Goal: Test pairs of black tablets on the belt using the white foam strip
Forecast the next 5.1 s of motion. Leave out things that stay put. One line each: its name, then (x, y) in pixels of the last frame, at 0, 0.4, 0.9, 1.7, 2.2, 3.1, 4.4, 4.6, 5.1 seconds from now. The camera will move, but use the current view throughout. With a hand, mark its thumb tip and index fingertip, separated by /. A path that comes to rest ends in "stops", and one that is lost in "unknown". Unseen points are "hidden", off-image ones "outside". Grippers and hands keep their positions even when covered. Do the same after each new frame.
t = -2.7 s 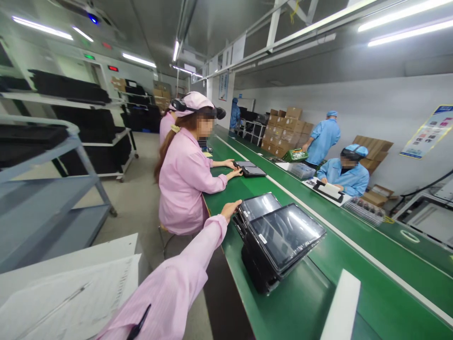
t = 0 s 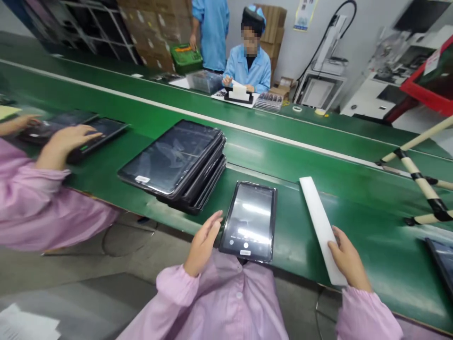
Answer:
black tablet with white label: (250, 221) (254, 222) (305, 242) (290, 233) stops
white foam strip: (321, 227) (333, 219) (333, 219) (333, 219) (333, 219) (269, 205) (272, 212) stops
left hand: (217, 222)/(219, 213) (231, 220)/(231, 210) (280, 244)/(282, 224) (227, 240)/(223, 213) (224, 228)/(221, 212) (219, 200)/(221, 196) (229, 231)/(221, 210) (237, 236)/(225, 209) (228, 221)/(219, 203)
right hand: (327, 239)/(330, 226) (279, 226)/(274, 219) (331, 244)/(326, 237) (315, 237)/(311, 230) (318, 240)/(316, 232) (298, 227)/(293, 213) (319, 248)/(322, 249) stops

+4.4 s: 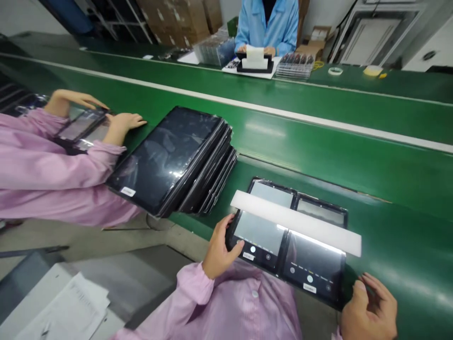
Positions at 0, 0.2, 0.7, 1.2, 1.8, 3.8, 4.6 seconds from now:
left hand: (239, 239)/(230, 215) (248, 246)/(234, 214) (237, 230)/(228, 207) (232, 206)/(229, 193) (233, 208)/(232, 195) (228, 206)/(229, 198) (257, 279)/(274, 267)
right hand: (358, 278)/(360, 278) (355, 278)/(358, 277) (357, 281)/(358, 278) (361, 284)/(358, 272) (363, 284)/(359, 265) (335, 289)/(349, 273) (339, 291)/(347, 272)

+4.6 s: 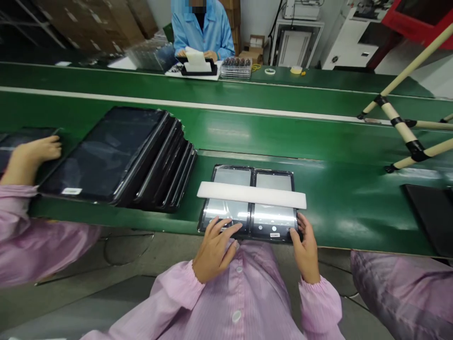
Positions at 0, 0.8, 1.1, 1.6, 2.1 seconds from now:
white foam strip: (251, 195) (251, 195) (251, 195) (198, 190) (187, 190)
left hand: (231, 241)/(241, 225) (192, 208)/(185, 197) (211, 199)/(206, 180) (188, 219)/(178, 214) (208, 210)/(205, 197)
right hand: (293, 227)/(299, 214) (308, 216)/(312, 207) (314, 207)/(316, 199) (312, 208)/(314, 202) unknown

